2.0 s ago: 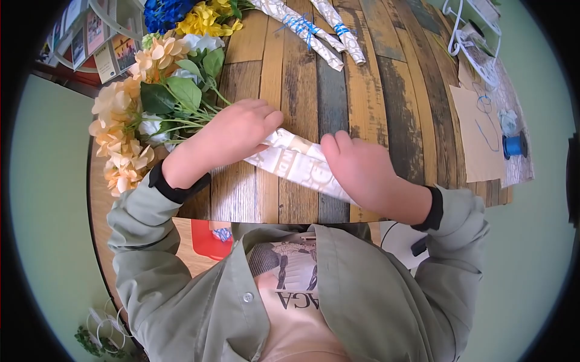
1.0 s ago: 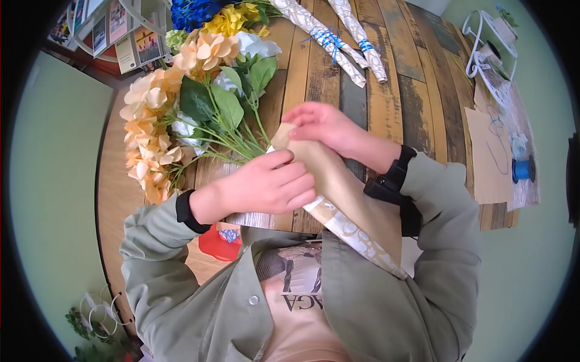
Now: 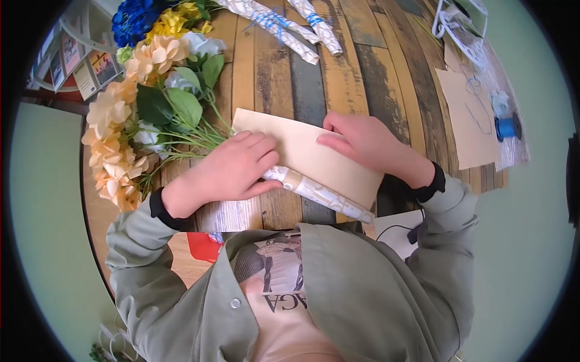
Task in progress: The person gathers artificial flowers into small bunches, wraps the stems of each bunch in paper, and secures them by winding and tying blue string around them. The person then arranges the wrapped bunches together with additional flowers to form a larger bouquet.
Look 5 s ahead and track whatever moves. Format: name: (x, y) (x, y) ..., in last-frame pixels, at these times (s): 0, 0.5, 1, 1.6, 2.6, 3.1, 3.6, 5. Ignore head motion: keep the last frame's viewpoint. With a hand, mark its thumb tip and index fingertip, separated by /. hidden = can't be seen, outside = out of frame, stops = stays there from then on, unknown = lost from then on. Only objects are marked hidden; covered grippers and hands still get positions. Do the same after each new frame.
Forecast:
peach and white artificial flower bunch: (156, 118) (164, 114) (170, 112) (158, 118) (156, 125) (158, 124) (159, 124) (151, 113)
white and gold patterned wrapping paper: (308, 167) (320, 148) (322, 140) (301, 150) (291, 188) (310, 154) (321, 169) (291, 143)
left hand: (275, 186)/(269, 162) (317, 189)/(327, 169) (327, 190)/(324, 171) (276, 162)/(291, 136) (259, 177)/(276, 153) (289, 154)/(291, 143) (288, 162)/(295, 158) (238, 139)/(256, 114)
right hand: (326, 138)/(333, 133) (331, 123)/(335, 119) (334, 109)/(339, 108) (336, 162)/(336, 150) (330, 191)/(330, 182) (378, 167)/(371, 147) (323, 138)/(326, 150) (326, 137)/(330, 137)

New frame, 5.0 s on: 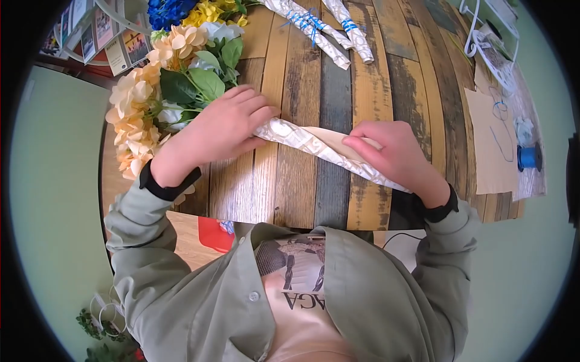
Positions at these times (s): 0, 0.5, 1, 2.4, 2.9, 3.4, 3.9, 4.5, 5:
peach and white artificial flower bunch: (174, 95) (175, 93) (180, 93) (188, 93) (164, 100) (173, 97) (175, 97) stops
white and gold patterned wrapping paper: (313, 145) (328, 148) (341, 152) (361, 161) (293, 138) (286, 125) (284, 127) (327, 150) (344, 163)
left hand: (259, 134)/(281, 110) (266, 134)/(270, 123) (303, 146)/(312, 136) (348, 171)/(362, 158) (348, 171)/(352, 156) (341, 156)/(354, 147) (333, 161)/(344, 149) (310, 150)/(315, 136) (321, 167)/(335, 157)
right hand: (349, 143)/(354, 143) (355, 128)/(361, 128) (377, 127)/(367, 134) (365, 146)/(364, 162) (360, 145)/(359, 152) (365, 164)/(375, 162) (357, 176)/(368, 181) (357, 179)/(371, 169) (365, 157)/(370, 172)

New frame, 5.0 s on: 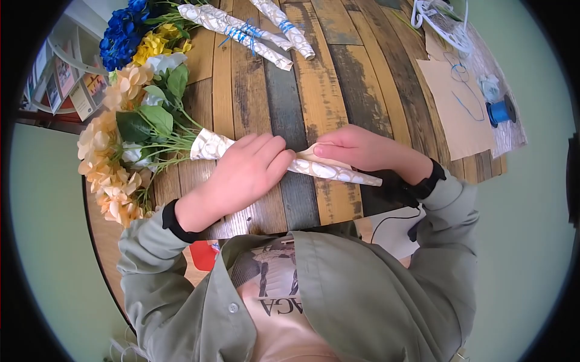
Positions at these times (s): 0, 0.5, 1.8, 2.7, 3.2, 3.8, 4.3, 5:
peach and white artificial flower bunch: (134, 136) (135, 137) (137, 127) (121, 142) (120, 145) (120, 143) (104, 138) (110, 151)
white and gold patterned wrapping paper: (297, 163) (300, 159) (301, 150) (287, 141) (263, 135) (259, 128) (253, 143) (239, 141)
length of blue ribbon: (466, 92) (466, 92) (466, 92) (328, 99) (317, 86) (279, 152) (277, 126) (279, 135)
left hand: (277, 171)/(286, 159) (289, 168)/(290, 153) (305, 157)/(303, 147) (303, 149)/(295, 136) (271, 163)/(271, 156) (221, 191)/(220, 189) (239, 48)/(260, 27) (251, 161)/(262, 146)
right hand: (316, 152)/(327, 165) (309, 144)/(316, 152) (333, 160)/(339, 151) (312, 137)/(313, 129) (318, 157)/(309, 144) (316, 148)/(304, 131) (308, 158)/(285, 131) (309, 164)/(282, 138)

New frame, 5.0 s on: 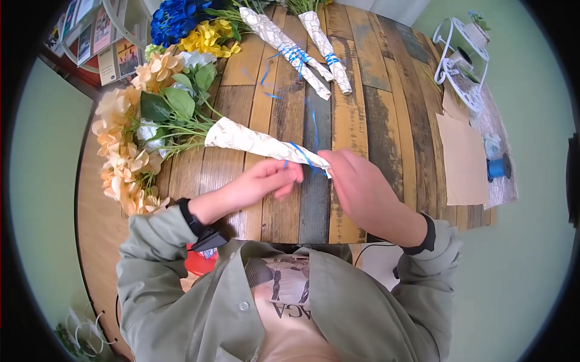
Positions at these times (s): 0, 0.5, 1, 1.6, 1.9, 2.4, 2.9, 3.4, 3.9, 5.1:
peach and white artificial flower bunch: (154, 119) (157, 118) (160, 116) (149, 116) (147, 117) (150, 112) (159, 100) (142, 87) (158, 116) (161, 108)
white and gold patterned wrapping paper: (285, 151) (280, 159) (291, 164) (275, 159) (270, 164) (275, 153) (282, 150) (274, 173) (281, 168) (285, 169)
length of blue ribbon: (308, 156) (289, 158) (308, 165) (295, 166) (290, 173) (302, 164) (300, 148) (286, 175) (297, 173) (294, 159)
left hand: (289, 172)/(299, 161) (266, 68)/(275, 60) (279, 135)/(269, 132) (230, 146)/(232, 116) (220, 131)/(232, 126) (250, 158)/(262, 171) (194, 145)/(176, 166) (346, 28)/(337, 20) (279, 193)/(287, 170) (285, 169)/(278, 181)
right hand: (341, 185)/(326, 158) (328, 188)/(303, 159) (331, 186)/(315, 159) (323, 180)/(307, 167) (317, 188)/(303, 172) (322, 177)/(310, 161) (325, 175)/(310, 147) (318, 197)/(289, 175) (319, 193)/(290, 170) (315, 129)/(324, 149)

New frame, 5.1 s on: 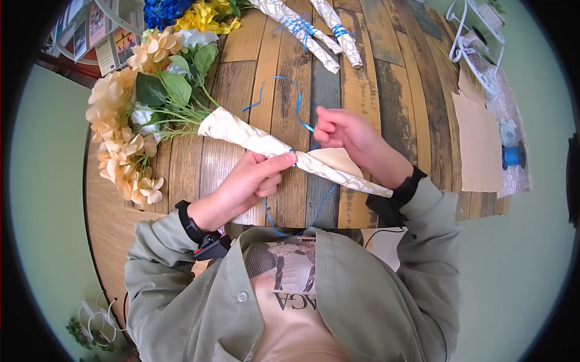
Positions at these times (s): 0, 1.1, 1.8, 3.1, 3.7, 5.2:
peach and white artificial flower bunch: (150, 104) (153, 109) (148, 106) (150, 111) (151, 109) (139, 116)
white and gold patterned wrapping paper: (290, 157) (283, 150) (211, 114) (277, 154) (283, 145) (265, 158)
length of blue ribbon: (298, 149) (306, 159) (315, 183) (294, 162) (299, 155) (282, 163)
left hand: (289, 156)/(283, 169) (285, 148)/(296, 163) (304, 145)/(305, 136) (289, 179)/(296, 185) (278, 226)/(270, 222) (290, 179)/(304, 165)
right hand: (322, 109)/(333, 132) (321, 179)/(318, 160) (324, 172)/(316, 149) (314, 169)/(303, 161) (316, 163)/(312, 150) (301, 169)/(293, 163)

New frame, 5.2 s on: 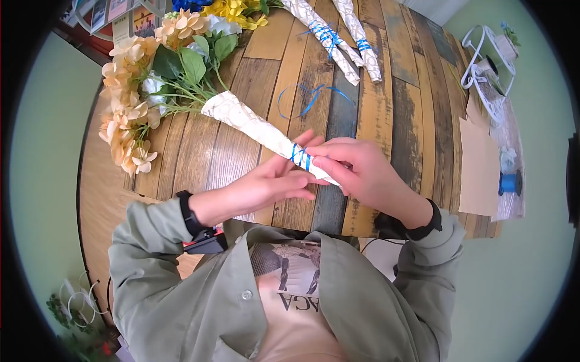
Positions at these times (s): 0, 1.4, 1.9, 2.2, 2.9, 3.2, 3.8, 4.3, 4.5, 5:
peach and white artificial flower bunch: (161, 77) (155, 64) (169, 66) (163, 65) (156, 63) (166, 75) (166, 76) (162, 74) (161, 74) (165, 76)
length of blue ribbon: (301, 157) (309, 164) (311, 155) (309, 151) (309, 169) (315, 166) (314, 153) (302, 148) (297, 153) (307, 157)
left hand: (307, 174)/(322, 163) (424, 11)/(415, 19) (306, 193)/(309, 187) (309, 179)/(318, 183) (319, 48)/(318, 36) (285, 168)/(273, 164) (268, 155)/(260, 154) (320, 98)/(304, 103) (340, 93)/(326, 104) (269, 177)/(280, 147)
right hand: (322, 164)/(313, 158) (323, 182)/(317, 157) (326, 171)/(315, 158) (326, 165)/(316, 158) (325, 190)/(320, 176) (331, 181)/(331, 164) (330, 170)/(332, 158) (327, 177)/(329, 170) (324, 186)/(317, 170) (327, 173)/(321, 166)

